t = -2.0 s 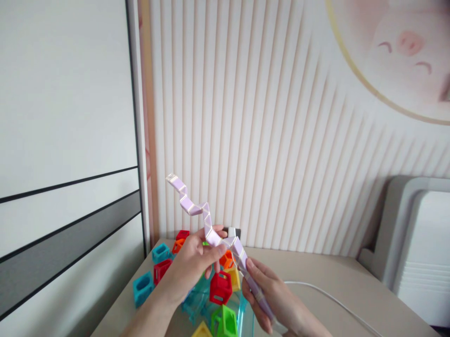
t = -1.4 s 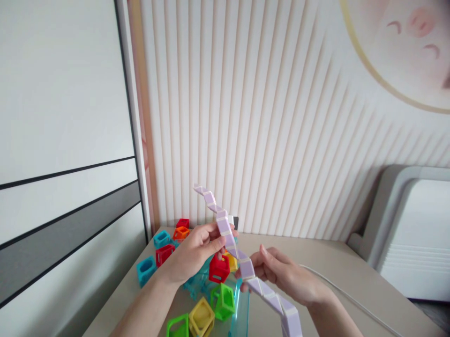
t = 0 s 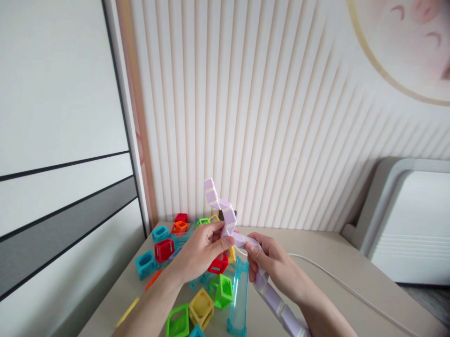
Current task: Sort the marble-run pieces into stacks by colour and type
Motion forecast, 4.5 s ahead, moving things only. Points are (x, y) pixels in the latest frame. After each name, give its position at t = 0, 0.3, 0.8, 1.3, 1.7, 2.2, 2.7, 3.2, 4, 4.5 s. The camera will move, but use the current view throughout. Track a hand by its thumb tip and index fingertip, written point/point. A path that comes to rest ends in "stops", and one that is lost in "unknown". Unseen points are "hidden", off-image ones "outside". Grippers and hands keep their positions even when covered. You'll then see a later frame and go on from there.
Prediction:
lilac twist snake puzzle: (240, 240) (239, 238) (238, 237) (240, 236) (241, 236) (240, 235) (240, 235) (237, 230) stops
left hand: (239, 240)/(242, 235) (231, 233)/(230, 230) (231, 233)/(227, 236) (233, 239)/(232, 228) (235, 239)/(235, 226) (233, 237)/(232, 230) (235, 237)/(234, 232) (232, 223)/(232, 239) (239, 232)/(241, 220) (235, 235)/(238, 220)
right hand: (244, 241)/(243, 257) (242, 238)/(239, 246) (240, 240)/(239, 242) (243, 238)/(240, 241) (245, 240)/(242, 249) (242, 239)/(240, 238) (245, 239)/(242, 237) (245, 241)/(243, 228) (242, 243)/(248, 254) (246, 239)/(244, 259)

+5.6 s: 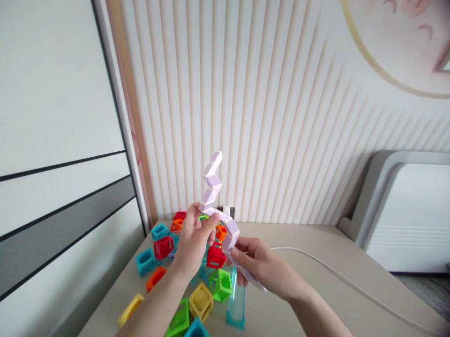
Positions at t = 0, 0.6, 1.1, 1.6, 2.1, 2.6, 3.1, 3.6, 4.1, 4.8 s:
lilac twist snake puzzle: (219, 214) (205, 204) (209, 225) (204, 224) (191, 219) (184, 219) (173, 238) (165, 273) (164, 272) (164, 292)
left hand: (217, 212)/(211, 210) (225, 217)/(224, 220) (237, 231)/(234, 225) (235, 226)/(231, 226) (222, 215)/(219, 218) (223, 216)/(221, 220) (229, 223)/(229, 219) (232, 225)/(230, 229) (231, 224)/(229, 230) (233, 231)/(232, 231)
right hand: (231, 250)/(225, 260) (241, 246)/(230, 239) (243, 244)/(232, 270) (234, 242)/(231, 263) (228, 244)/(229, 256) (231, 242)/(235, 266) (238, 238)/(234, 264) (239, 240)/(240, 261) (237, 240)/(246, 261) (243, 231)/(242, 262)

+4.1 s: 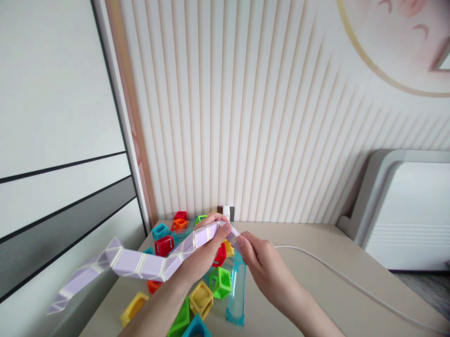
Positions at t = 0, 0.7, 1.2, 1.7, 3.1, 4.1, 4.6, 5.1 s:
lilac twist snake puzzle: (165, 268) (165, 287) (170, 300) (166, 237) (190, 195) (197, 223) (206, 217) (210, 218)
left hand: (231, 221)/(228, 227) (232, 228)/(232, 229) (236, 234)/(233, 237) (226, 219)/(225, 230) (227, 222)/(224, 235) (228, 228)/(230, 237) (140, 252)/(143, 248) (155, 254)/(156, 243)
right hand: (236, 237)/(245, 258) (242, 228)/(241, 259) (238, 230)/(241, 259) (233, 239)/(235, 239) (231, 246)/(235, 243) (246, 224)/(244, 236) (241, 222)/(240, 228) (239, 226)/(241, 221)

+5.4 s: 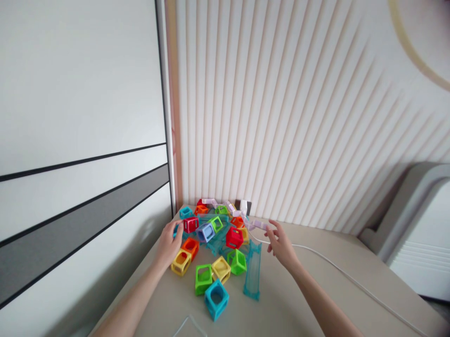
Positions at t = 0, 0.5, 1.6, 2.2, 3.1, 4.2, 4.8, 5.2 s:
left hand: (181, 224)/(183, 223) (220, 246)/(226, 244) (219, 266)/(224, 270) (221, 264)/(225, 270) (220, 266)/(224, 273) (218, 263)/(223, 270) (207, 246)/(213, 254) (200, 237)/(206, 243)
right hand: (267, 226)/(267, 222) (278, 246)/(274, 246) (263, 261)/(257, 263) (262, 262)/(256, 262) (263, 262)/(257, 262) (262, 263)/(255, 265) (262, 263)/(256, 264) (265, 258)/(259, 257)

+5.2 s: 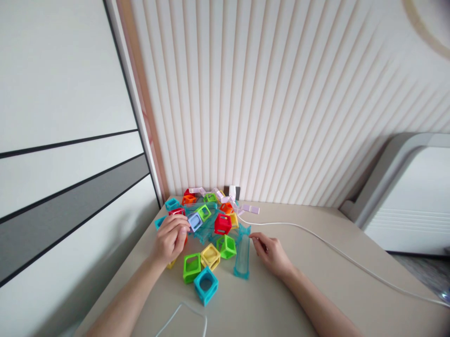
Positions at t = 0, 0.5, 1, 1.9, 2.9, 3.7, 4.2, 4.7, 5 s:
green marble-run cube: (204, 213) (204, 213) (204, 213) (204, 213) (204, 213) (204, 213) (207, 211) (227, 201) (250, 219)
left hand: (184, 228)/(191, 233) (168, 212)/(175, 213) (190, 231)/(196, 213) (187, 229)/(198, 214) (187, 232)/(198, 216) (186, 229)/(200, 216) (187, 227)/(201, 215) (188, 229)/(202, 214) (188, 231)/(203, 214)
right hand: (253, 239)/(248, 239) (256, 236)/(251, 236) (254, 237)/(249, 237) (254, 237)/(249, 237) (253, 237)/(249, 238) (238, 226)/(232, 227) (209, 212)/(209, 207) (232, 196)/(229, 194) (254, 216)/(253, 210)

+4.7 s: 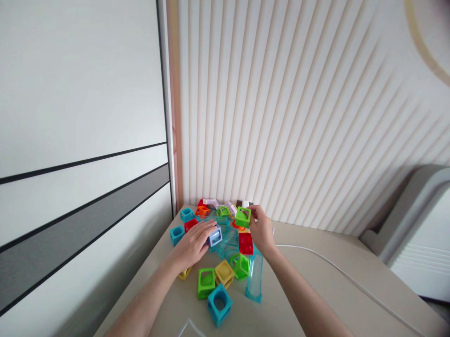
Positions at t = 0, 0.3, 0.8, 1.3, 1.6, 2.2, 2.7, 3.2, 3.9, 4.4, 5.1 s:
green marble-run cube: (243, 217) (267, 239) (273, 259) (268, 265) (267, 266) (266, 267) (269, 274) outside (238, 314) (252, 293) (266, 269)
green marble-run cube: (207, 282) (207, 282) (207, 282) (207, 282) (207, 282) (206, 274) (212, 273) (213, 279) (231, 244) (227, 253) (236, 261)
left hand: (203, 241)/(219, 228) (203, 243)/(219, 228) (200, 250)/(212, 239) (194, 293)/(211, 271) (194, 290)/(209, 262) (198, 278)/(221, 268) (204, 278)/(228, 270) (206, 284)/(227, 274) (227, 239)/(230, 231) (218, 245)/(222, 235) (228, 262)/(232, 243)
right hand: (249, 212)/(245, 211) (271, 235)/(269, 229) (277, 258)/(272, 248) (273, 262)/(266, 253) (272, 264)/(265, 252) (273, 266)/(264, 254) (274, 271)/(265, 261) (240, 324)/(225, 321) (237, 305)/(223, 296) (250, 289)/(243, 280) (266, 263)/(260, 257)

